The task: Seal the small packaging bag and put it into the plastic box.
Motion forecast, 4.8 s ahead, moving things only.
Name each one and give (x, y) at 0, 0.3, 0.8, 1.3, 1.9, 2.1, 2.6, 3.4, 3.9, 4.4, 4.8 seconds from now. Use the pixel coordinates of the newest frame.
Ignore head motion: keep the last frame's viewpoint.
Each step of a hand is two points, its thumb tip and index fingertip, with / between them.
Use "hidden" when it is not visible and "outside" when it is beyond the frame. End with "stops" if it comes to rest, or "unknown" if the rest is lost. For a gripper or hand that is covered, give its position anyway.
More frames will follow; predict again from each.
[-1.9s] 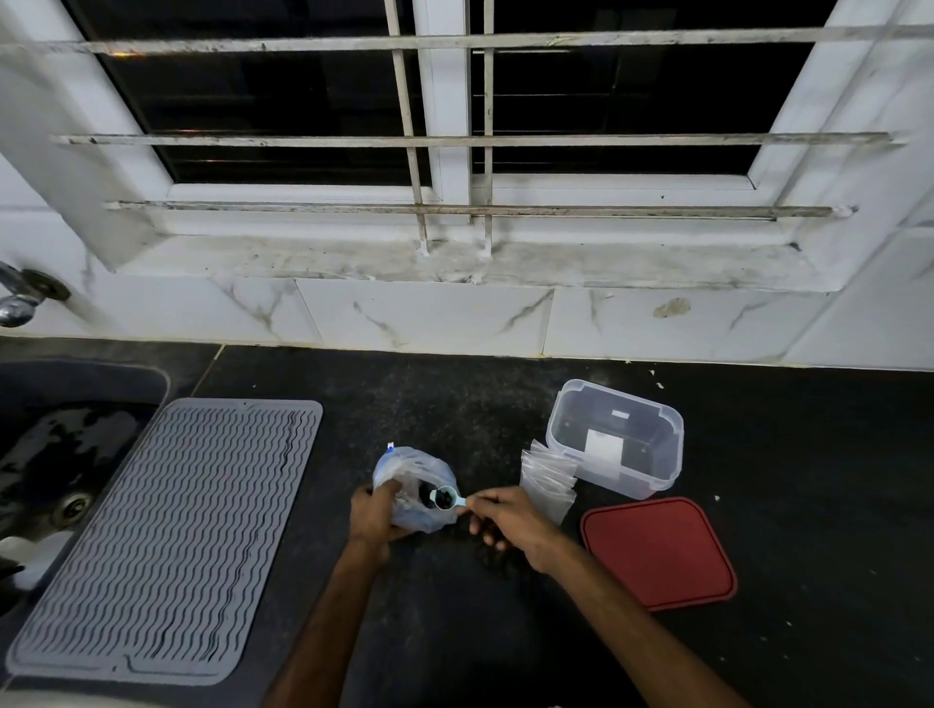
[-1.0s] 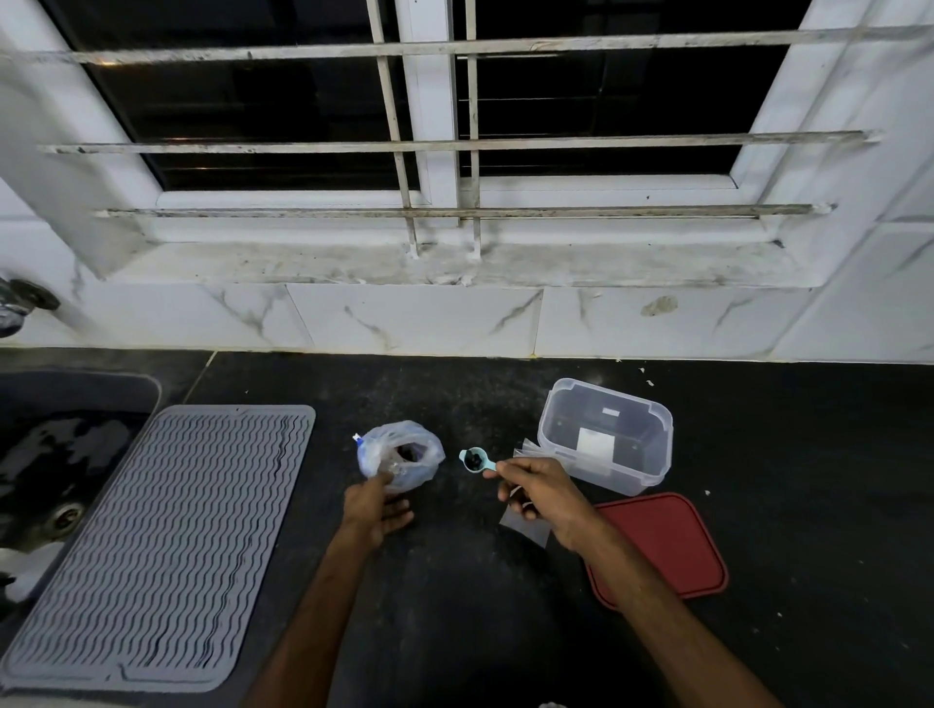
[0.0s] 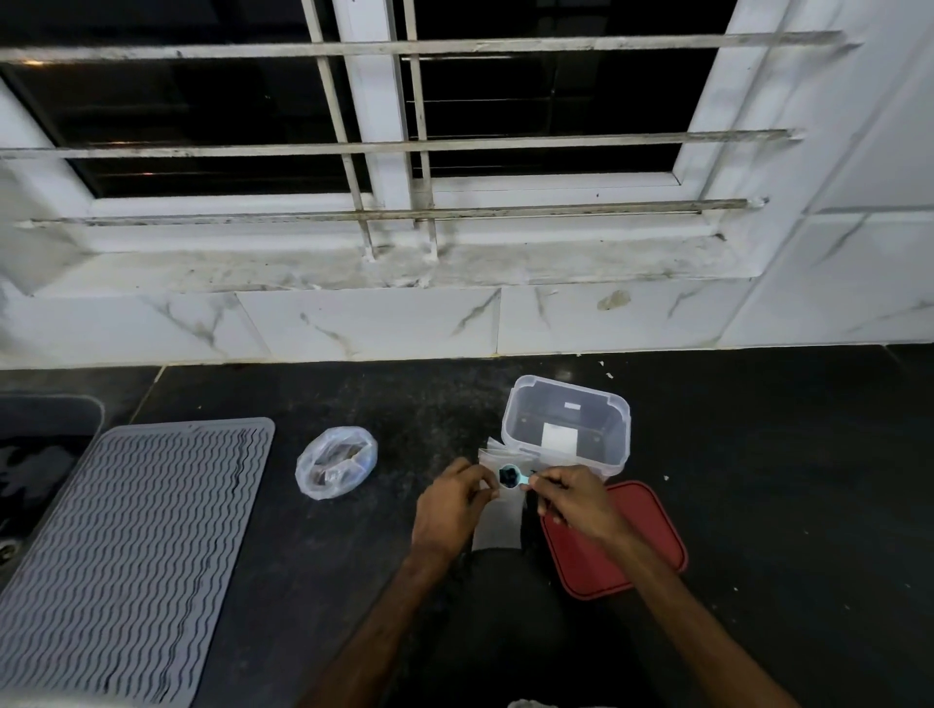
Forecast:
small teal scoop: (518, 477) (514, 480) (511, 478) (521, 472) (513, 484) (523, 471) (515, 485) (525, 473) (533, 461) (375, 447) (366, 466)
left hand: (494, 490)/(496, 488) (484, 485)/(492, 484) (488, 491)/(495, 486) (486, 489)/(489, 485) (493, 491)/(494, 488) (490, 490)/(492, 489) (493, 491)/(495, 489) (491, 493)/(495, 490) (486, 496)/(479, 463) (340, 460)/(331, 500) (329, 490)/(318, 487)
right hand: (533, 479)/(526, 493) (529, 484)/(511, 475) (546, 518)/(523, 486) (536, 483)/(523, 467) (545, 501)/(521, 480) (538, 484)/(527, 470) (537, 498)/(523, 486) (541, 485)/(535, 473) (549, 474)/(544, 466) (385, 452)/(380, 439) (384, 473)/(384, 464)

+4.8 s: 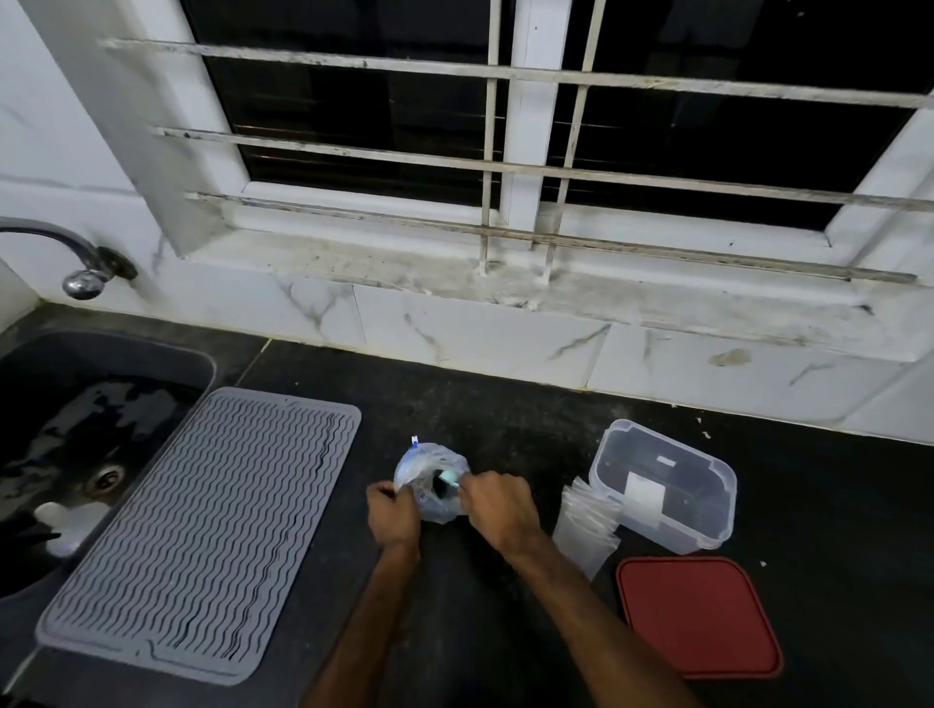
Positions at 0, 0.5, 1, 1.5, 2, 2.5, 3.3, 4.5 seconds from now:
bluish plastic bag of dark contents: (430, 480) (440, 497) (443, 494) (452, 496) (438, 495) (442, 485) (452, 490) (452, 490)
small teal scoop: (451, 479) (460, 495) (463, 502) (462, 500) (465, 505) (517, 503) (637, 513) (602, 520)
left hand: (409, 493)/(399, 488) (437, 505)/(402, 493) (433, 504)/(408, 484) (442, 508)/(424, 485) (431, 503)/(403, 484) (441, 496)/(406, 494) (595, 533)/(599, 501) (573, 524)/(578, 528)
right hand: (468, 490)/(467, 480) (469, 501)/(470, 500) (472, 506)/(467, 519) (473, 504)/(472, 514) (476, 510)/(471, 517) (531, 513)/(523, 516) (651, 526)/(639, 530) (627, 545)/(616, 529)

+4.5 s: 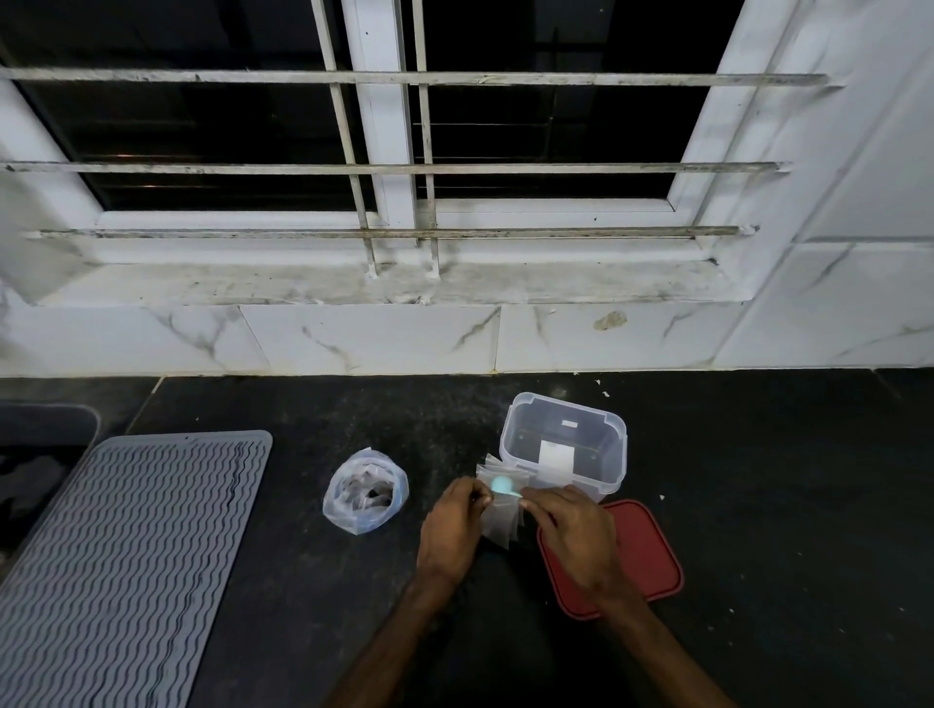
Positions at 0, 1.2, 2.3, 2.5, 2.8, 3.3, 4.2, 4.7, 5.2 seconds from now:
bluish plastic bag of dark contents: (365, 491) (365, 491) (373, 497) (367, 501) (380, 498) (374, 503) (372, 498) (383, 500) (384, 503)
small teal scoop: (506, 488) (499, 475) (367, 493) (379, 513) (381, 498) (371, 500) (387, 504) (389, 497) (399, 500)
left hand: (484, 498)/(489, 501) (431, 485)/(422, 475) (345, 505)/(337, 497) (339, 513)/(328, 502) (355, 501)/(342, 493) (347, 504)/(348, 505) (344, 507)/(344, 494) (361, 502)/(356, 514) (380, 498)/(367, 502)
right hand: (531, 505)/(520, 493) (515, 488)/(514, 474) (397, 507)/(375, 486) (406, 512)/(388, 503) (406, 513)/(395, 498) (397, 516)/(386, 501) (413, 510)/(402, 498) (411, 510)/(400, 498) (410, 510)/(408, 506)

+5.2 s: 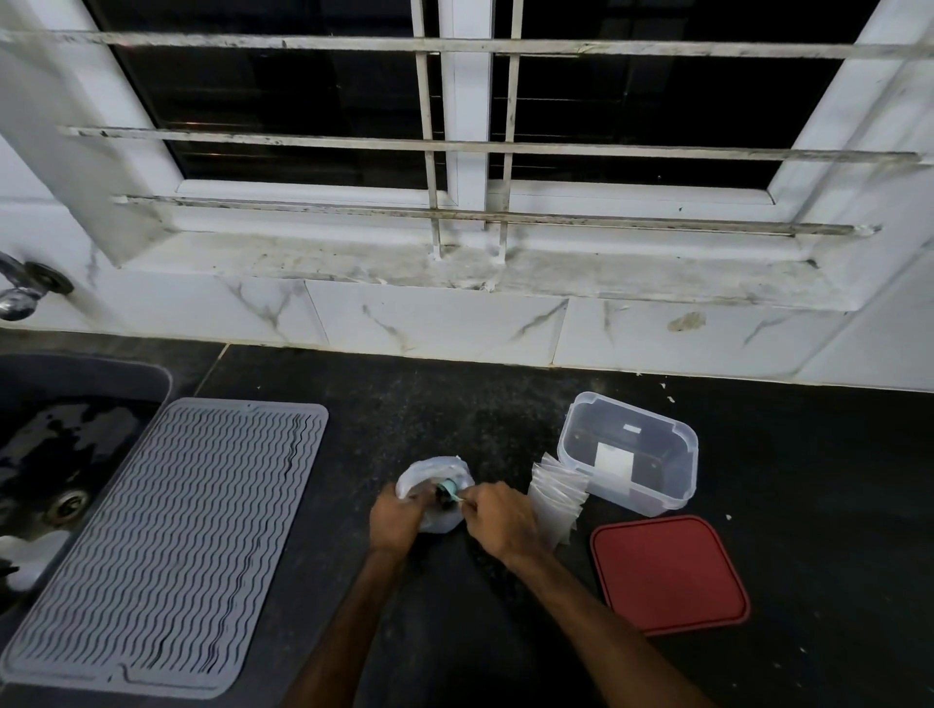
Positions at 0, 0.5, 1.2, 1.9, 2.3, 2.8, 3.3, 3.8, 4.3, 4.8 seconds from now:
bluish plastic bag of dark contents: (436, 492) (442, 494) (450, 500) (446, 507) (451, 504) (455, 501) (447, 501) stops
small teal scoop: (451, 491) (457, 496) (458, 492) (460, 505) (473, 504) stops
left hand: (432, 486)/(419, 488) (424, 496)/(414, 482) (433, 499)/(426, 500) (444, 490)/(440, 493) (419, 483)/(421, 492) (429, 490)/(429, 481) (423, 485)/(429, 487) (438, 503)/(438, 500) (429, 497)/(420, 498) (431, 488)/(408, 491)
right hand: (462, 502)/(459, 497) (465, 505)/(456, 510) (480, 511)/(478, 501) (466, 515)/(459, 518) (481, 506)/(480, 518) (484, 509)/(476, 528) (487, 513)/(475, 505) (489, 512)/(475, 498) (480, 512)/(468, 507) (481, 512)/(472, 521)

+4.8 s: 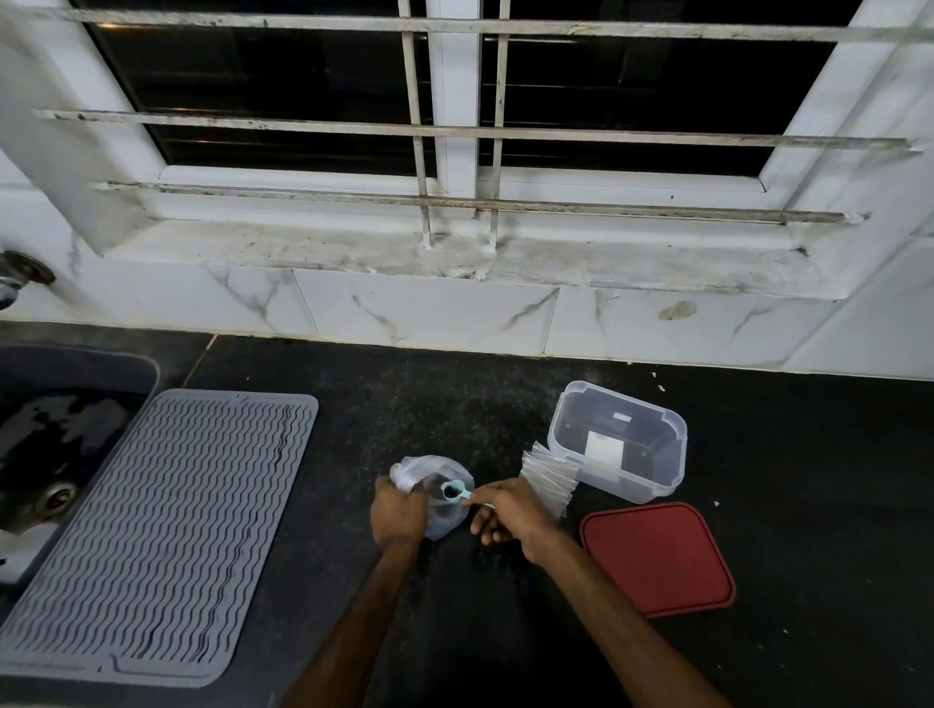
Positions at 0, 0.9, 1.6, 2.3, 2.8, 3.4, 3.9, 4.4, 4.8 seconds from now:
bluish plastic bag of dark contents: (433, 495) (419, 481) stops
small teal scoop: (461, 492) (566, 475) (550, 491) (550, 486) (550, 491) (599, 522) (646, 545) stops
small clear zip bag: (549, 498) (549, 498) (540, 521) (541, 521) (537, 521) (535, 514) (550, 516) stops
left hand: (422, 477)/(398, 480) (526, 487)/(531, 466) (526, 500)/(530, 495) (522, 502)/(528, 496) (519, 500)/(521, 495) (518, 504)/(519, 496) (532, 500)/(529, 492) (529, 495)/(534, 490) (530, 488)/(541, 485)
right hand: (471, 500)/(462, 509) (581, 484)/(566, 490) (569, 499)/(550, 485) (572, 498)/(558, 484) (570, 497)/(556, 489) (616, 536)/(609, 536) (564, 521)/(569, 490) (547, 494)/(556, 500) (536, 484)/(548, 488)

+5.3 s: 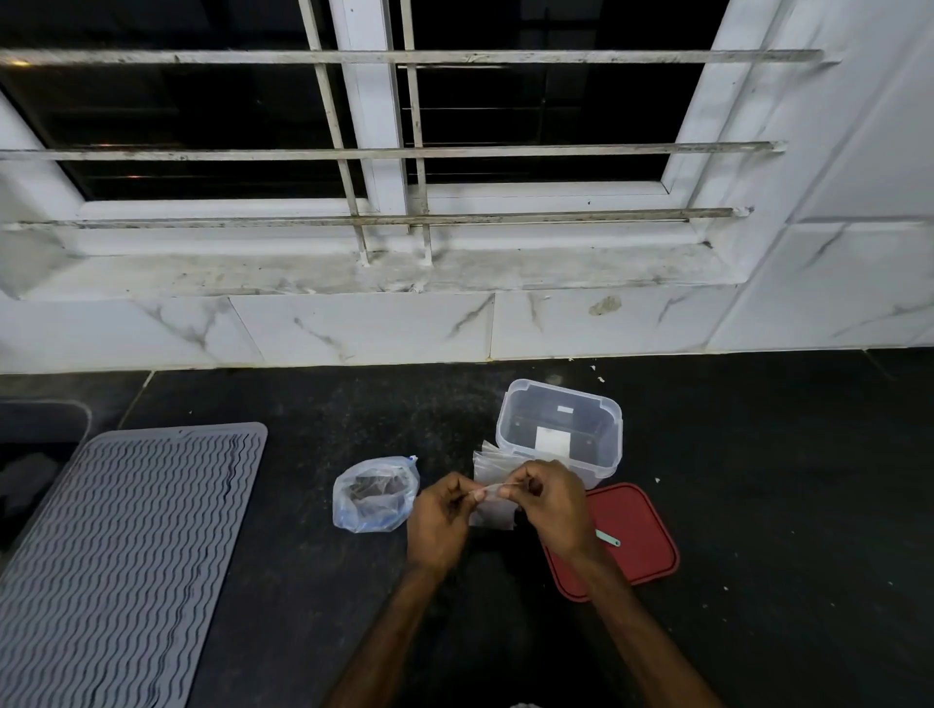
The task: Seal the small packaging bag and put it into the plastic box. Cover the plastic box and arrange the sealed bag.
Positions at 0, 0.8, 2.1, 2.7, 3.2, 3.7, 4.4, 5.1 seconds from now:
small clear zip bag: (493, 507) (548, 399) (537, 398) (537, 398) (537, 398) hidden hidden hidden
stack of small clear zip bags: (493, 463) (493, 463) (497, 424) (473, 423) (477, 422) (521, 401) (552, 430) (559, 437)
small clear zip bag: hidden hidden (526, 445) (562, 418) (548, 429) hidden hidden hidden
left hand: (475, 501)/(485, 498) (470, 444)/(456, 418) (507, 442)/(502, 428) (490, 454)/(483, 428) (491, 444)/(483, 424) (515, 404)/(526, 403) (536, 406)/(518, 399) (535, 423)/(518, 379)
right hand: (495, 491)/(504, 491) (560, 388)/(555, 389) (532, 430)/(532, 429) (583, 414)/(579, 419) (539, 402)/(550, 411) (551, 409)/(551, 416) (573, 423)/(577, 422) (610, 470)/(611, 469)

